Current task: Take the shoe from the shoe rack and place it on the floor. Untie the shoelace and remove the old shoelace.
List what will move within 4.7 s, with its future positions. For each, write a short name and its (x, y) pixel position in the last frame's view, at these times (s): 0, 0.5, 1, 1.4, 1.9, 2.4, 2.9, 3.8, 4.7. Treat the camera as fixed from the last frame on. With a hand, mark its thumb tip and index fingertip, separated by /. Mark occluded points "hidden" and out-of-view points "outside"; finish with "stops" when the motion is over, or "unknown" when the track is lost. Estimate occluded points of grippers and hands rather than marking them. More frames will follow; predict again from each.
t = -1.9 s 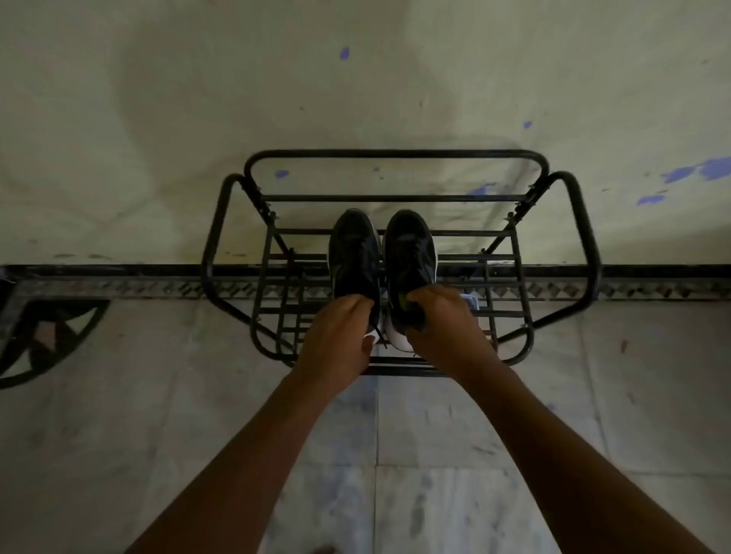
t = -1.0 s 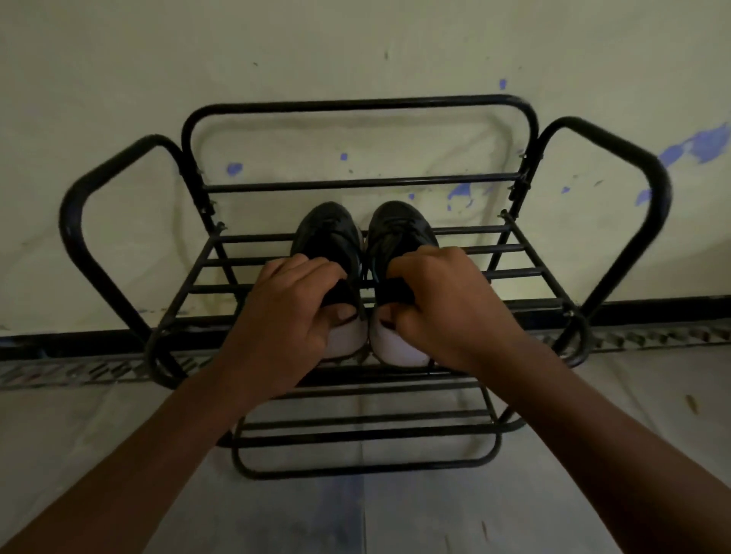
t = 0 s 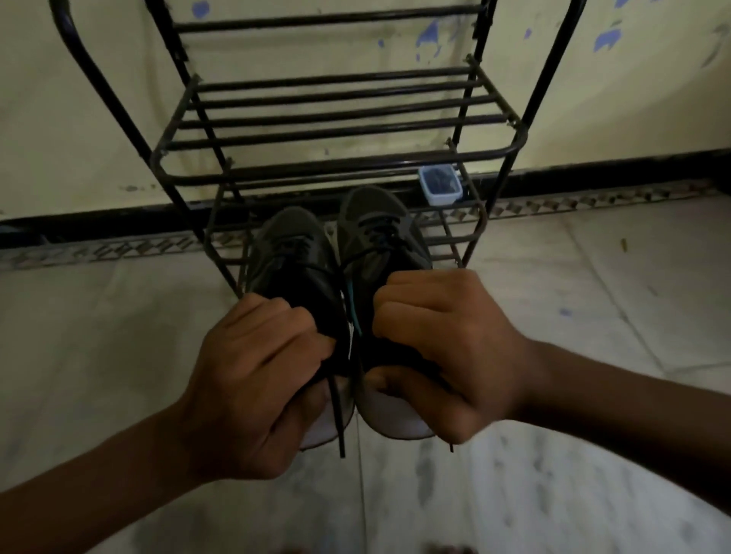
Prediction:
black sneaker with white sole: (297, 314) (330, 376) stops
black sneaker with white sole: (388, 303) (388, 370) stops
black shoelace: (383, 242) (384, 341) (379, 345) (383, 343) (390, 346) (402, 341) (405, 333) (396, 346) (388, 338)
left hand: (328, 363)/(321, 351) (342, 416)/(341, 407) (351, 428)/(342, 412) (366, 373)/(367, 328) (376, 386)/(379, 328) (378, 386)/(381, 326) (378, 386)/(379, 327) (387, 364)/(385, 355) (363, 331)/(366, 315)
right hand: (376, 361)/(401, 353) (383, 420)/(394, 414) (371, 411)/(385, 408) (385, 362)/(391, 349) (388, 343)/(392, 344) (407, 328)/(400, 331) (413, 302)/(414, 316) (398, 375)/(397, 357) (405, 370)/(399, 354)

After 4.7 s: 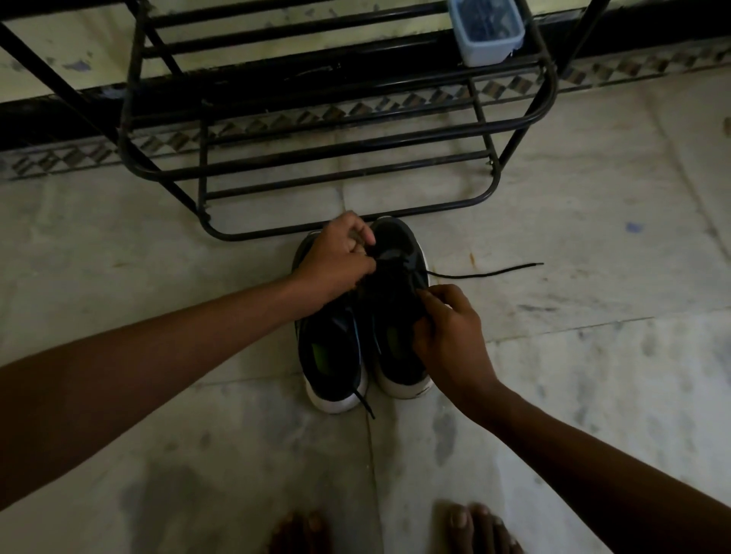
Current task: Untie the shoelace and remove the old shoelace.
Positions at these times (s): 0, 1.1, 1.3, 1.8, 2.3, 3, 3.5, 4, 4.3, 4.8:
black shoelace: (400, 274) (410, 282) (412, 278) (443, 258) (457, 255) (430, 263) (427, 264) (427, 261) (427, 262) (397, 263)
left hand: (366, 265)/(370, 244) (394, 321)/(396, 249) (399, 323)/(398, 248) (398, 323)/(396, 250) (396, 324)/(398, 253) (398, 285)/(391, 281) (397, 287)/(396, 275) (401, 290)/(391, 287) (398, 270)/(393, 270) (360, 219)/(355, 215)
right hand: (424, 315)/(414, 293) (406, 284)/(409, 288) (413, 279)/(410, 284) (460, 232)/(458, 230) (483, 258)/(501, 242) (420, 317)/(418, 286) stops

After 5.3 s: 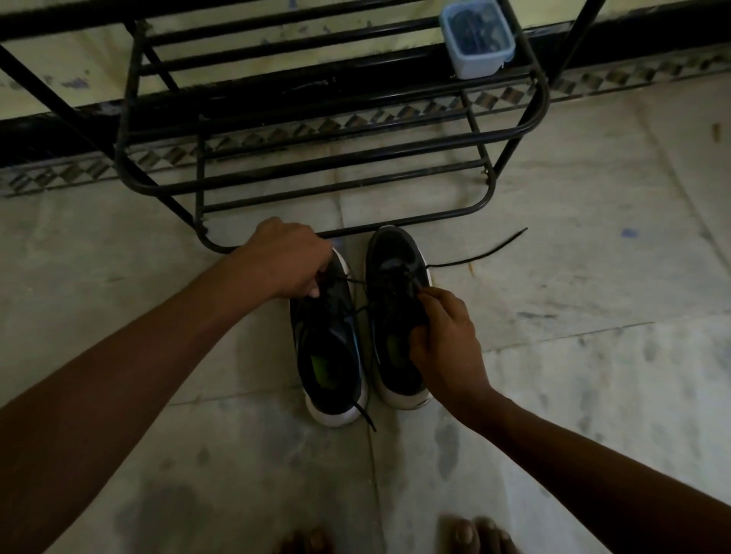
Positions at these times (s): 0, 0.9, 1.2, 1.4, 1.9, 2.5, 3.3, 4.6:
black shoelace: (391, 278) (406, 274) (420, 263) (441, 257) (448, 260) (461, 264) (431, 268) (411, 274)
left hand: (321, 292)/(317, 276) (389, 342)/(397, 262) (389, 341)/(395, 266) (390, 341)/(395, 263) (388, 342)/(393, 263) (387, 299)/(387, 272) (391, 270)/(390, 261) (394, 325)/(390, 249)
right hand: (421, 325)/(418, 293) (416, 285)/(404, 283) (417, 269)/(415, 252) (448, 225)/(451, 235) (474, 236)/(500, 227) (467, 274)/(470, 263) (415, 320)/(413, 277) (405, 280)/(405, 276)

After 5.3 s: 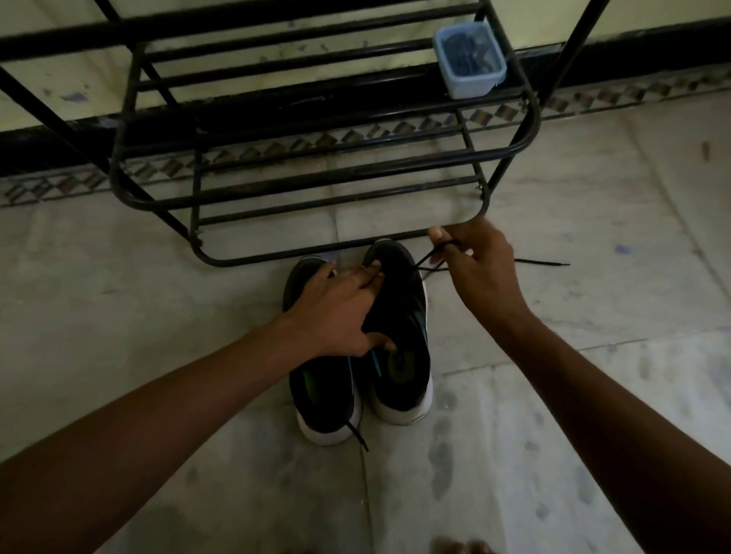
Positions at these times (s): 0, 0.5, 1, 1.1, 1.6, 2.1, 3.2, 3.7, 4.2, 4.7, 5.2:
black shoelace: (431, 262) (456, 273) (476, 274) (476, 274) (456, 274) (459, 275) (399, 287) (388, 280) (404, 287) (401, 283) (415, 277)
left hand: (393, 344)/(386, 269) (396, 343)/(384, 266) (388, 293)/(386, 282) (389, 294)/(384, 282) (392, 292)/(382, 276) (389, 277)/(381, 284) (281, 239)/(287, 236) (314, 204)/(331, 218) (377, 305)/(380, 275) (395, 342)/(388, 270) (396, 341)/(383, 273)
right hand: (438, 229)/(435, 252) (505, 268)/(509, 258) (436, 305)/(433, 295) (404, 322)/(408, 309) (415, 332)/(406, 302) (417, 330)/(411, 303) (413, 334)/(411, 302) (409, 335)/(411, 301) (413, 298)/(412, 284) (403, 279)/(398, 281) (420, 254)/(421, 246)

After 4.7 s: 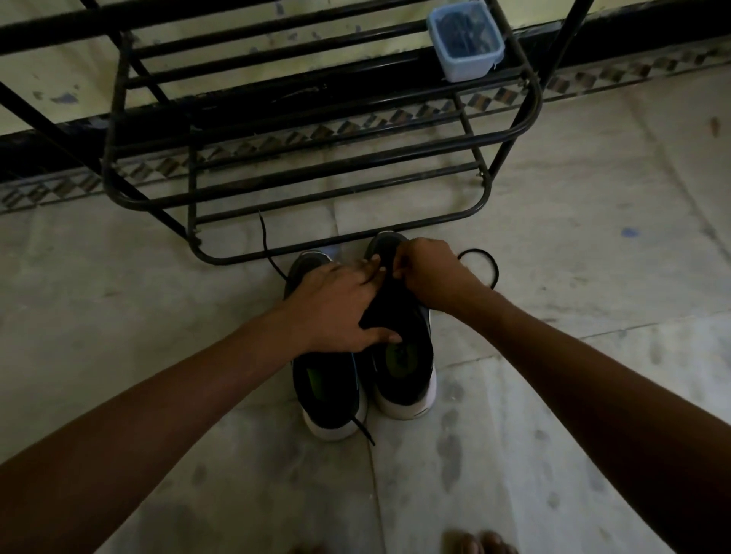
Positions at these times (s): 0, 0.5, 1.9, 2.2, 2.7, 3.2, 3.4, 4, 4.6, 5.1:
black shoelace: (402, 275) (416, 269) (468, 256) (472, 272) (463, 269) (433, 262) (416, 259) (388, 259) (380, 272) (359, 252)
left hand: (398, 336)/(388, 263) (399, 335)/(383, 266) (403, 334)/(385, 264) (383, 277)/(382, 273) (377, 256)/(384, 242) (364, 217)/(364, 232) (368, 262)/(370, 251) (368, 236)/(367, 261) (385, 271)/(360, 287) (379, 224)/(364, 250)
right hand: (404, 271)/(399, 274) (420, 245)/(421, 237) (523, 195)/(532, 197) (480, 262)/(491, 231) (412, 332)/(403, 304) stops

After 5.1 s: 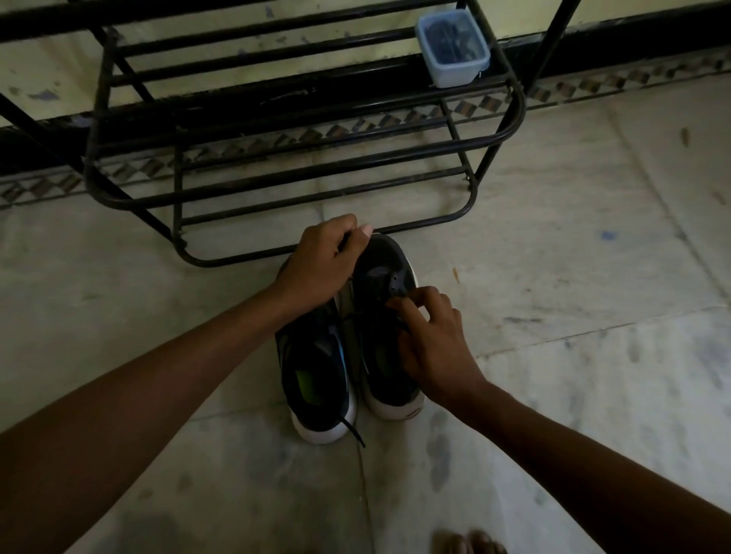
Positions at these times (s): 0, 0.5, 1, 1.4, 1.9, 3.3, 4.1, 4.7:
black shoelace: (348, 254) (355, 276) (386, 259) (485, 312) (476, 309) (471, 318) (492, 309) (492, 309)
left hand: (369, 226)/(354, 251) (370, 269)/(357, 271) (395, 209)/(393, 245) (486, 274)/(503, 282) (455, 322)/(464, 294) (464, 310)/(476, 311) (385, 289)/(388, 272) (299, 370)/(291, 314)
right hand: (404, 334)/(391, 303) (398, 338)/(387, 306) (420, 301)/(417, 302) (520, 313)/(501, 305) (516, 327)/(508, 310) (505, 333)/(487, 324) (428, 304)/(430, 300) (316, 350)/(312, 336)

